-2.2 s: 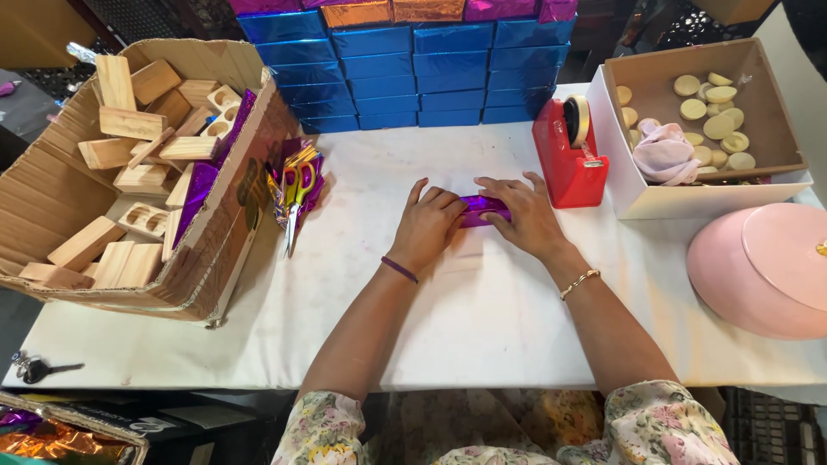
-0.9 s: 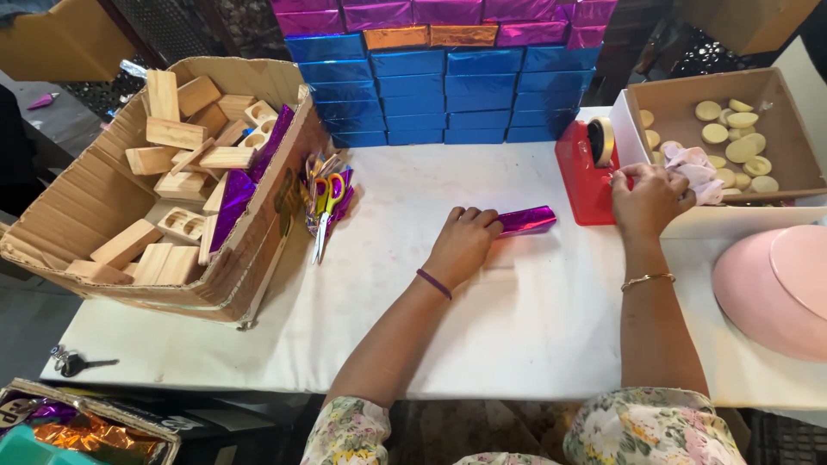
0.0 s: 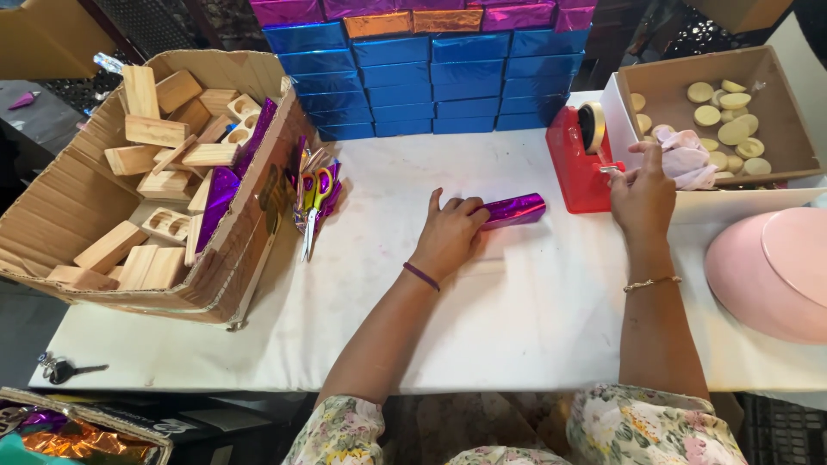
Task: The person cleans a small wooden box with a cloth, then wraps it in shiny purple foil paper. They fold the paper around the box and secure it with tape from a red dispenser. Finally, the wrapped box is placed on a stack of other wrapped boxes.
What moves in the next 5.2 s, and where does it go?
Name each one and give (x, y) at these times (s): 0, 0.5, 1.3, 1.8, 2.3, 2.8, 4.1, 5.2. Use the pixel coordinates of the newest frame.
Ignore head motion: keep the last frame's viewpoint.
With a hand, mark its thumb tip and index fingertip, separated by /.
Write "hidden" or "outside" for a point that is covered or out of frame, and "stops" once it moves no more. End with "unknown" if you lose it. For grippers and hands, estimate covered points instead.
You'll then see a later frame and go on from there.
small box wrapped in purple foil: (504, 212) (499, 198) (494, 195) (493, 195) (497, 194) (497, 179) (481, 202) (484, 189)
left hand: (477, 231)/(483, 220) (477, 228)/(485, 215) (478, 229)/(486, 210) (478, 228)/(486, 212) (485, 217)/(487, 186) (474, 206)/(456, 191) (466, 198)/(465, 194) (481, 204)/(478, 198)
right hand: (615, 172)/(635, 150) (607, 187)/(614, 182) (496, 204)/(512, 187) (493, 205)/(515, 193) (520, 183)/(544, 176) (501, 199)/(525, 170) (498, 214)/(506, 195) (502, 204)/(507, 183)

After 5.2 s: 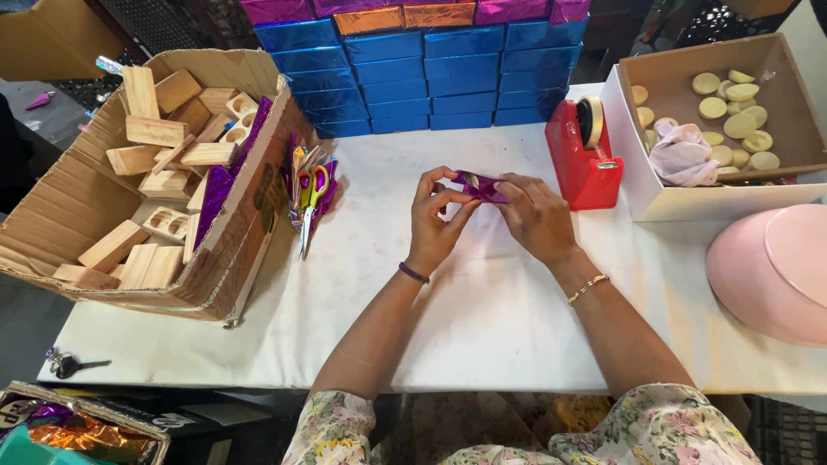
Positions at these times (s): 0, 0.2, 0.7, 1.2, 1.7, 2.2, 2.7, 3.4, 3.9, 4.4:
small box wrapped in purple foil: (481, 189) (480, 189) (479, 190) (486, 193) (487, 193) (482, 202) (476, 205) (473, 209) stops
left hand: (477, 204)/(473, 198) (479, 205)/(471, 201) (477, 205)/(471, 200) (454, 189)/(457, 184) (482, 213)/(477, 185) (469, 200)/(469, 193) (464, 196)/(452, 190) (466, 197)/(453, 198) (472, 203)/(469, 174) (466, 202)/(471, 194)
right hand: (499, 203)/(503, 183) (497, 205)/(502, 184) (495, 208)/(503, 185) (497, 210)/(518, 180) (498, 212)/(507, 182) (491, 216)/(507, 188) (487, 220)/(495, 192) (486, 226)/(484, 200) (494, 225)/(480, 204) (489, 225)/(488, 188)

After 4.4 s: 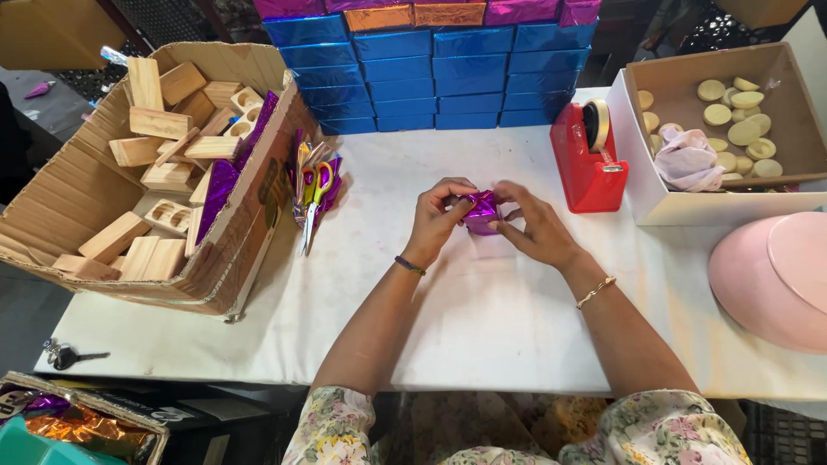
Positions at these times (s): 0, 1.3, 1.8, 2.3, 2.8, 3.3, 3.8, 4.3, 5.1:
small box wrapped in purple foil: (481, 212) (485, 212) (489, 216) (495, 218) (493, 212) (488, 197) (478, 194) (494, 203) (489, 206)
left hand: (469, 201)/(474, 193) (478, 204)/(481, 182) (478, 205)/(485, 196) (487, 214)/(493, 205) (491, 212)/(492, 188) (488, 211)/(493, 191) (486, 223)/(505, 212) (504, 240)/(523, 231) (500, 235)/(518, 226)
right hand: (492, 225)/(492, 188) (498, 225)/(485, 198) (501, 225)/(491, 189) (501, 221)/(491, 194) (506, 216)/(497, 191) (533, 192)/(531, 187) (622, 161)/(620, 161) (613, 159)/(615, 161) (623, 177)/(653, 141)

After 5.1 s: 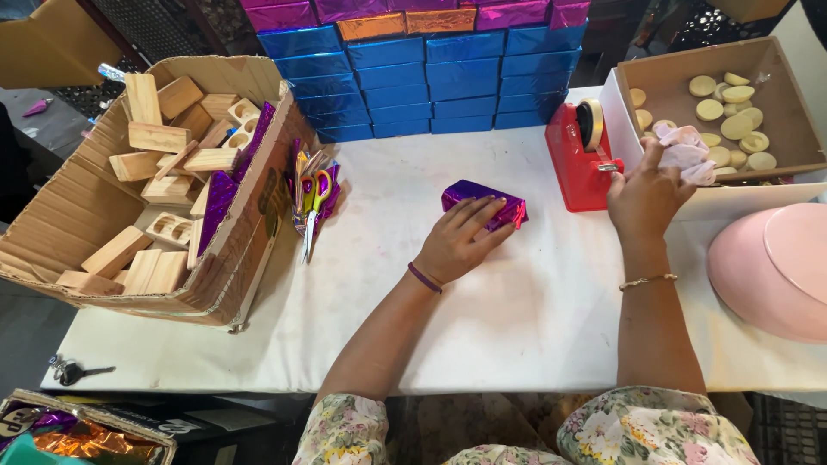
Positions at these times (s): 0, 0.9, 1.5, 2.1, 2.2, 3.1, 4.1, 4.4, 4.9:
small box wrapped in purple foil: (485, 207) (466, 193) (483, 203) (487, 213) (486, 213) (495, 214) (478, 217) (474, 220) (469, 221)
left hand: (497, 235)/(514, 226) (476, 215)/(490, 201) (478, 210)/(479, 192) (478, 209)/(472, 180) (476, 207)/(469, 179) (468, 220)/(461, 183) (482, 222)/(475, 182) (478, 214)/(476, 201) (471, 209)/(459, 185)
right hand: (616, 173)/(644, 137) (499, 206)/(520, 196) (494, 207)/(520, 210) (496, 204)/(512, 174) (500, 204)/(511, 172) (501, 220)/(525, 174) (487, 221)/(497, 203) (481, 224)/(489, 201) (480, 229)/(495, 200)

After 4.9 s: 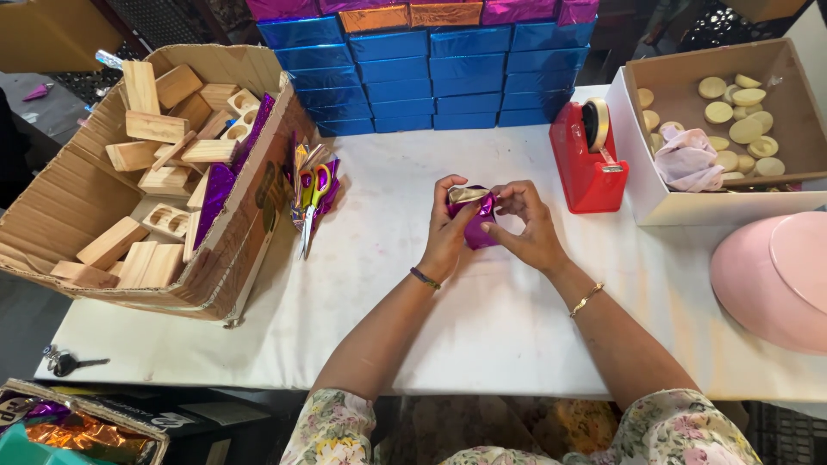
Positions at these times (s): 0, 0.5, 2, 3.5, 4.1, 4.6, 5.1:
left hand: (477, 204)/(465, 180) (485, 208)/(481, 195) (476, 206)/(484, 194) (486, 207)/(487, 202) (479, 210)/(476, 196) (479, 208)/(478, 194) (461, 198)/(465, 180)
right hand: (485, 226)/(502, 196) (493, 211)/(500, 200) stops

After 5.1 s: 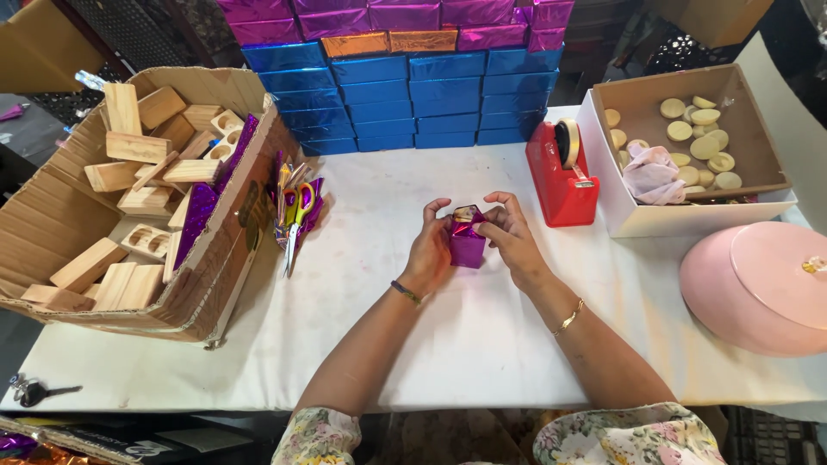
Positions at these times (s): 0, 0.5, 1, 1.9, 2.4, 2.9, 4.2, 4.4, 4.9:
small box wrapped in purple foil: (467, 238) (467, 238) (468, 238) (471, 237) (472, 230) (457, 207) (463, 211) (464, 210) (462, 204)
left hand: (443, 217)/(447, 199) (462, 225)/(458, 211) (464, 228)/(463, 219) (470, 237)/(462, 222) (470, 238)/(471, 209) (460, 228)/(473, 212) (470, 233)/(482, 216) (471, 232)/(481, 215) (467, 226)/(480, 210)
right hand: (478, 227)/(486, 201) (478, 227)/(479, 206) (476, 228)/(472, 223) (482, 232)/(478, 221) (489, 227)/(484, 221) (573, 175)/(576, 171) (594, 162)/(601, 167) (598, 170)/(602, 171) (601, 188)/(608, 189)

